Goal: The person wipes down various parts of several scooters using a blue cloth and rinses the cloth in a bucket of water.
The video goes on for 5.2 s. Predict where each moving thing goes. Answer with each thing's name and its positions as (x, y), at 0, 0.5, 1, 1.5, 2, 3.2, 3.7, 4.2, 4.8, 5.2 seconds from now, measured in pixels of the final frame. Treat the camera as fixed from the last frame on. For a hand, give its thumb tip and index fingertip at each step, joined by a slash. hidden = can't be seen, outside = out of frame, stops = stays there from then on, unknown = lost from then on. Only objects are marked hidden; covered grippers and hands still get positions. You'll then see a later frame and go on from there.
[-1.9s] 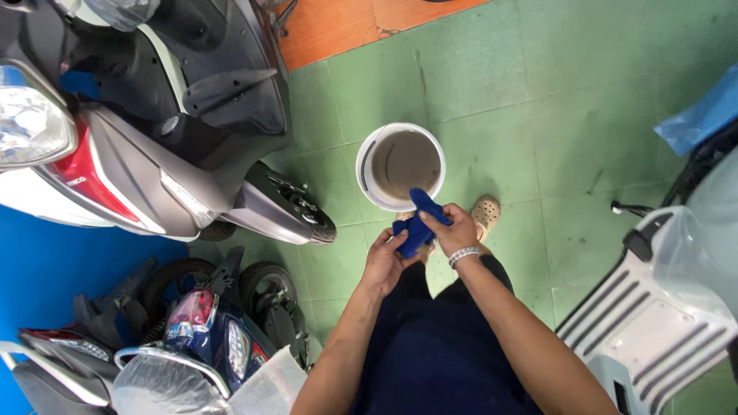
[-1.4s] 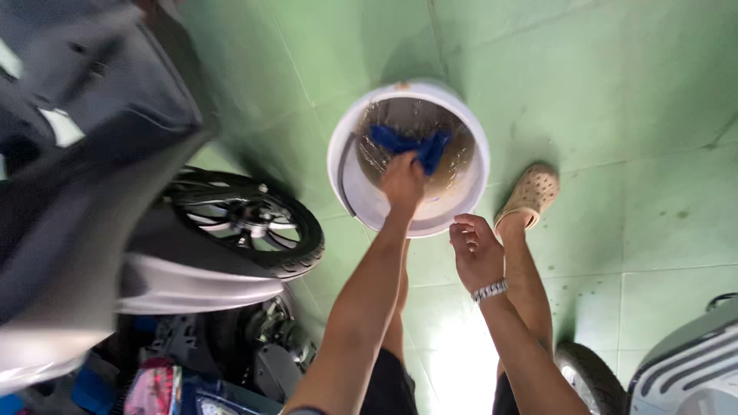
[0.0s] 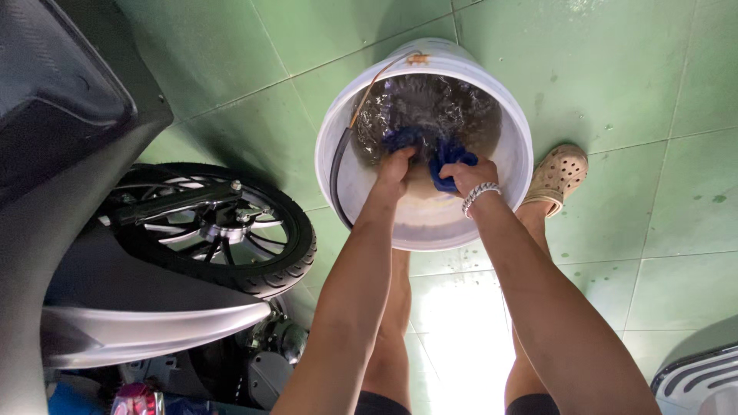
blue cloth: (443, 157) (436, 134) (455, 163) (434, 134) (449, 160) (447, 129) (420, 182) (442, 171) (428, 222) (431, 208)
left hand: (412, 146)/(413, 142) (389, 127)/(375, 129) (464, 166)/(446, 160) (405, 110)/(378, 108) (460, 153)/(450, 146) (413, 111)/(395, 117) (422, 210)/(409, 193) (432, 224)/(425, 211) (439, 209)/(456, 209) (433, 174)/(420, 165)
right hand: (443, 171)/(453, 162) (462, 150)/(478, 145) (460, 136)/(444, 131) (463, 133)/(460, 135) (452, 138)/(437, 142) (458, 144)/(475, 129) (423, 178)/(414, 151) (419, 175)/(410, 179) (432, 196)/(417, 178) (433, 186)/(442, 166)

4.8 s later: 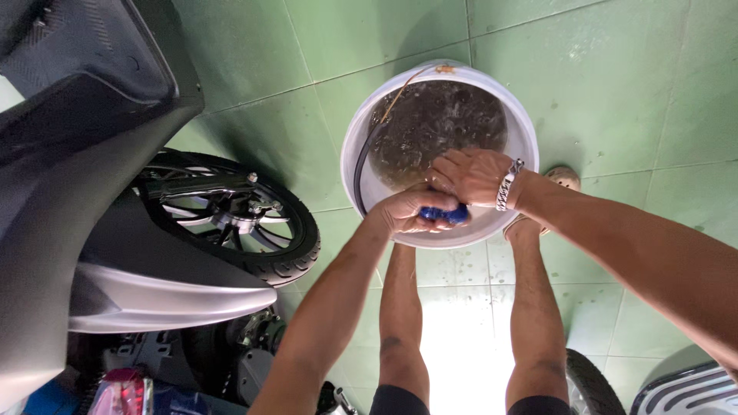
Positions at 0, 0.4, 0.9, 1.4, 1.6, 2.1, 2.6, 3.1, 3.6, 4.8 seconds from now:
blue cloth: (444, 213) (446, 202) (449, 189) (434, 213) (448, 192) (433, 172) (474, 254) hidden hidden hidden
left hand: (457, 199)/(469, 204) (448, 174)/(437, 165) (450, 203)/(442, 181) (455, 236)/(462, 232) (454, 200)/(440, 191) (441, 195)/(429, 187) (518, 282)/(491, 254) unknown
right hand: (448, 190)/(436, 173) (448, 184)/(457, 167) (469, 203)/(458, 188) (435, 200)/(434, 188) (450, 200)/(457, 183) (434, 194)/(429, 153) (480, 228)/(476, 216) unknown

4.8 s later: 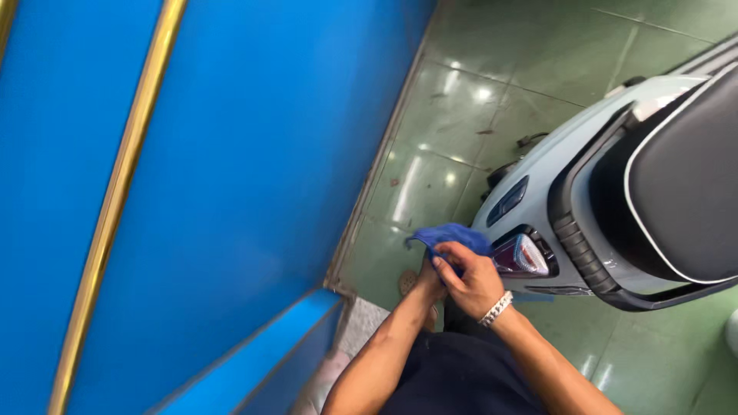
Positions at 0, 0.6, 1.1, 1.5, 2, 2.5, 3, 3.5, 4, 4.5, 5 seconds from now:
blue cloth: (450, 240) (514, 126) (581, 84) (677, 51) (701, 77) (682, 69) (732, 54) outside outside (680, 63) (621, 89)
left hand: (442, 245)/(451, 246) (523, 129)/(532, 114) (598, 88)/(599, 88) (721, 42)/(707, 60) (664, 75)/(691, 75) (683, 63)/(704, 69) (703, 58)/(732, 59) outside outside (659, 61)/(661, 70) (602, 76)/(596, 90)
right hand: (436, 261)/(436, 250) (502, 160)/(510, 157) (536, 82)/(537, 85) (597, 52)/(596, 57) (622, 53)/(624, 58) (658, 44)/(661, 48) (667, 36)/(672, 40) (671, 32)/(674, 37) (672, 28)/(674, 31) (664, 22)/(666, 26) (659, 18)/(663, 21)

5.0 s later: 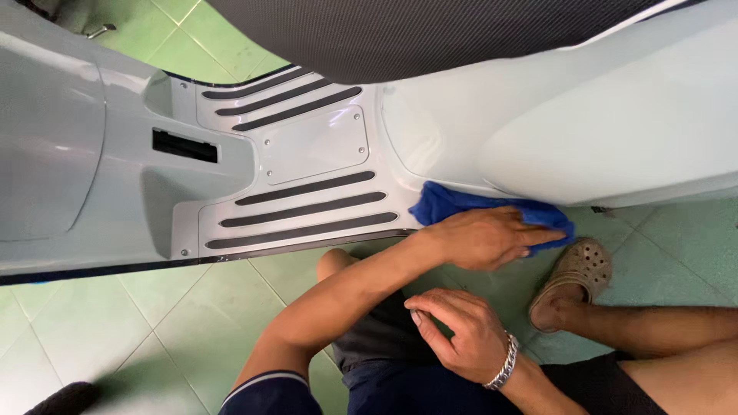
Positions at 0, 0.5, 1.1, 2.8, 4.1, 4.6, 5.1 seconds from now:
blue cloth: (490, 213) (304, 238) (271, 263) hidden (433, 228) (463, 259) (438, 260)
left hand: (515, 258)/(552, 230) (318, 261)/(304, 244) (248, 249)/(235, 232) unknown
right hand: (414, 317)/(409, 306) (378, 335)/(372, 324) (345, 319)/(341, 309) (249, 317)/(250, 308) (460, 259)/(461, 240) (552, 309)/(569, 280) (515, 298)/(511, 260)

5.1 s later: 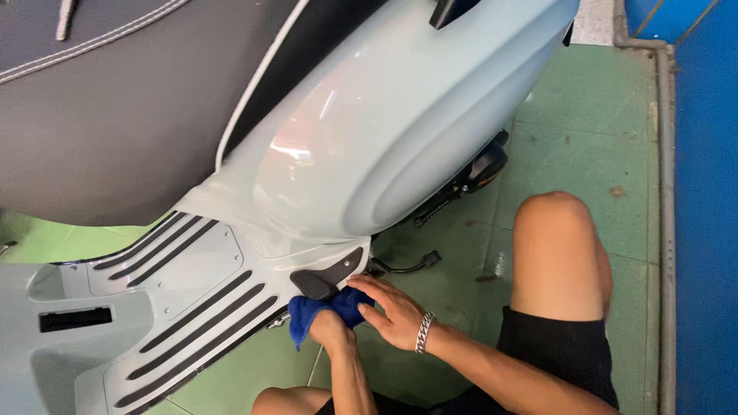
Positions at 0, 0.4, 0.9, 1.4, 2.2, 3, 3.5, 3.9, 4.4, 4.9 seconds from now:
blue cloth: (326, 309) (496, 216) (487, 167) (509, 136) (501, 138) (492, 156) (430, 208) (424, 211) (413, 220) (476, 168)
left hand: (313, 301)/(325, 292) (513, 221)/(492, 198) (529, 158)/(509, 149) (546, 131)/(530, 118) (513, 147)/(498, 132) (513, 163)/(513, 149) (437, 209)/(427, 194) (417, 214)/(405, 204) (413, 221)/(401, 224) (478, 176)/(474, 164)
right hand: (363, 306)/(351, 280) (503, 232)/(507, 209) (485, 185)/(484, 178) (487, 185)/(482, 173) (500, 154)/(494, 138) (532, 147)/(520, 145) (448, 220)/(426, 189) (443, 222)/(416, 196) (444, 210)/(420, 201) (501, 170)/(494, 153)

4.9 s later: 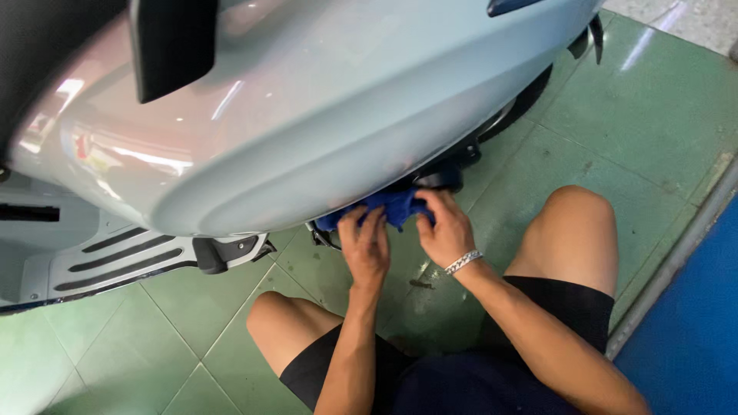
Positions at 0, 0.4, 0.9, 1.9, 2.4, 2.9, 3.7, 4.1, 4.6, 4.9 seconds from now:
blue cloth: (386, 207) (458, 174) (439, 210) outside outside outside outside outside outside (361, 84)
left hand: (383, 218)/(379, 206) (469, 196)/(475, 162) (437, 240)/(437, 228) unknown
right hand: (419, 216)/(419, 195) (478, 204)/(489, 185) (485, 223)/(485, 209) outside outside outside outside outside outside/(408, 7) (388, 86)/(355, 100)

